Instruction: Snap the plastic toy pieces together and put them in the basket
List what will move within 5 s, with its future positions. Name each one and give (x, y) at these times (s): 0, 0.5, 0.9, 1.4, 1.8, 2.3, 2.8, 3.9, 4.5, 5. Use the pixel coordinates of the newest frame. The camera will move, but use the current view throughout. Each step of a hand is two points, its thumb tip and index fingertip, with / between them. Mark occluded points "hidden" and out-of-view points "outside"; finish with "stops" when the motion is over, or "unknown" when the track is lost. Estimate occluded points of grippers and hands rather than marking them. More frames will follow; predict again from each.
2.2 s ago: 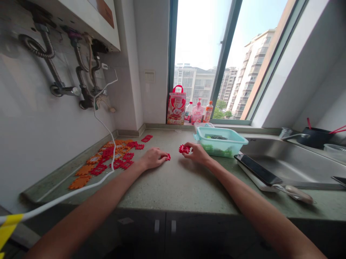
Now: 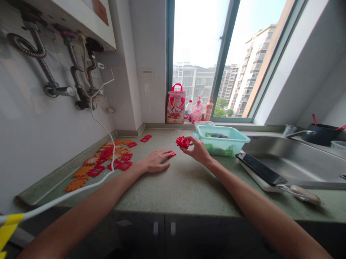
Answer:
stack of red toy pieces: (183, 142) (169, 154) (178, 151) (178, 144) (171, 154) (207, 122) (215, 135) (215, 135) (215, 135) hidden
red toy piece: (146, 138) (146, 138) (146, 138) (146, 138) (148, 137) (162, 145) (168, 157) hidden hidden hidden
red toy piece: hidden hidden hidden (174, 156) (174, 156) (174, 156) (174, 156) (170, 158) (227, 121) hidden
red toy piece: hidden hidden hidden hidden hidden hidden hidden hidden (146, 168) (169, 169)
left hand: (169, 164)/(173, 154) (148, 147)/(144, 140) (155, 153)/(155, 149) (161, 154)/(159, 142) (154, 143)/(148, 135) (165, 156)/(165, 146) (172, 166)/(177, 153) (146, 153)/(144, 154) (152, 165)/(148, 160) (171, 157)/(172, 156)
right hand: (182, 147)/(183, 142) (170, 160)/(170, 152) (179, 157)/(178, 149) (177, 150)/(179, 143) (173, 161)/(172, 152) (204, 130)/(206, 122) (193, 138)/(191, 135) (171, 162)/(170, 160) (225, 124)/(227, 122) (183, 155)/(181, 152)

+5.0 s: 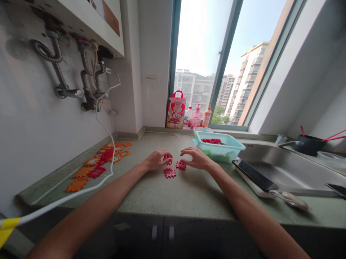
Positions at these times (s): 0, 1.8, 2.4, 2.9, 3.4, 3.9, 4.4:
red toy piece: hidden (168, 161) (173, 161) (153, 164) (151, 169) (160, 169) (226, 129)
red toy piece: hidden hidden (104, 171) (106, 172) (107, 173) (141, 173) (172, 161)
left hand: (172, 161)/(173, 160) (128, 152)/(129, 145) (158, 175)/(160, 161) (116, 158)/(120, 154) (107, 171)/(108, 170) (139, 170)/(145, 170) (166, 158)/(169, 160)
right hand: (183, 159)/(181, 156) (190, 147)/(186, 145) (173, 163)/(174, 162) (154, 171)/(151, 162) (150, 173)/(150, 167) (162, 174)/(161, 169) (221, 133)/(226, 128)

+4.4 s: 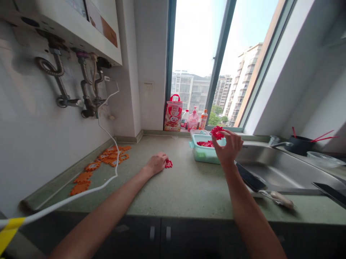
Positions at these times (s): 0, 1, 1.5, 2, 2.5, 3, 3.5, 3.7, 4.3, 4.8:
red toy piece: (168, 164) (171, 162) (204, 133) hidden hidden hidden hidden hidden hidden hidden
red triangular toy piece: hidden (166, 159) (168, 163) (166, 163) (203, 135) hidden hidden hidden hidden hidden
orange toy piece: hidden hidden hidden hidden hidden (168, 168) (171, 157) (161, 168) (187, 143) (208, 143)
solid orange toy piece: hidden hidden hidden hidden hidden (159, 169) (160, 167) (151, 171) stops
left hand: (163, 161)/(166, 163) (165, 160)/(166, 155) (135, 167)/(137, 163) (104, 173)/(101, 165) (123, 186)/(129, 174) (163, 179)/(170, 163) (161, 167)/(159, 163) (152, 155)/(152, 156) (131, 153)/(124, 149) (145, 157)/(142, 151)
right hand: (213, 137)/(218, 132) (176, 165)/(174, 161) (205, 140)/(208, 134) (167, 170)/(163, 167) (206, 138)/(201, 135) (169, 169)/(165, 158) (170, 160)/(170, 156) (161, 170)/(161, 167) (189, 148)/(188, 143) (204, 142)/(204, 142)

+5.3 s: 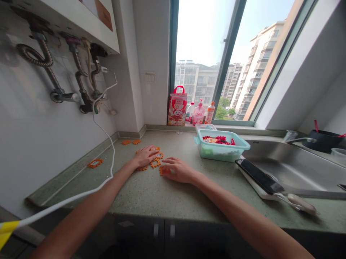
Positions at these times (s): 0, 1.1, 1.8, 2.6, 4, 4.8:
solid orange toy piece: (163, 170) (195, 140) (207, 140) hidden hidden hidden
orange toy frame piece: (155, 163) (162, 168) (166, 172) (176, 156) (178, 161) (181, 159)
orange toy piece with white window: hidden hidden (145, 170) (150, 175) stops
small solid orange toy piece: (136, 142) (136, 142) (136, 142) (139, 141) (163, 141) (163, 141)
left hand: (157, 155)/(159, 151) (159, 161)/(166, 155) (162, 156)/(167, 148) (142, 146)/(140, 141) (174, 163)/(174, 154) (167, 159)/(169, 151)
right hand: (164, 176)/(160, 174) (194, 143)/(193, 137) (166, 178)/(164, 170) (178, 159)/(175, 153) (180, 163)/(177, 160) (178, 163)/(177, 160)

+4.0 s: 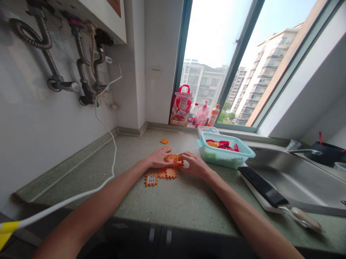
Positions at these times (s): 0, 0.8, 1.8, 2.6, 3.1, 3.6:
orange toy frame piece: (178, 163) (182, 161) (183, 163) (190, 148) hidden hidden
left hand: (175, 166)/(176, 156) (168, 161)/(170, 152) (166, 160)/(169, 151) (167, 161)/(169, 154) (170, 163)/(170, 154) (166, 158)/(171, 153)
right hand: (181, 166)/(179, 162) (179, 166)/(178, 162) (180, 170)/(180, 166) (191, 153)/(190, 149) (195, 149)/(194, 142) (175, 165)/(173, 163)

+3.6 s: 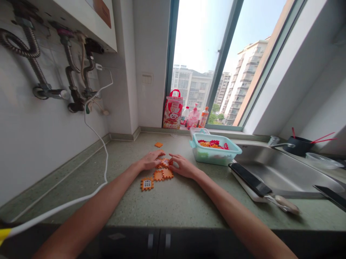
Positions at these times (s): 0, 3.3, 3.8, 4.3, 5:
orange toy piece: hidden (172, 161) (171, 162) (177, 153) hidden
right hand: (170, 167)/(169, 166) (172, 165)/(172, 163) (171, 165)/(169, 163) (179, 156)/(176, 152) (192, 147)/(191, 144)

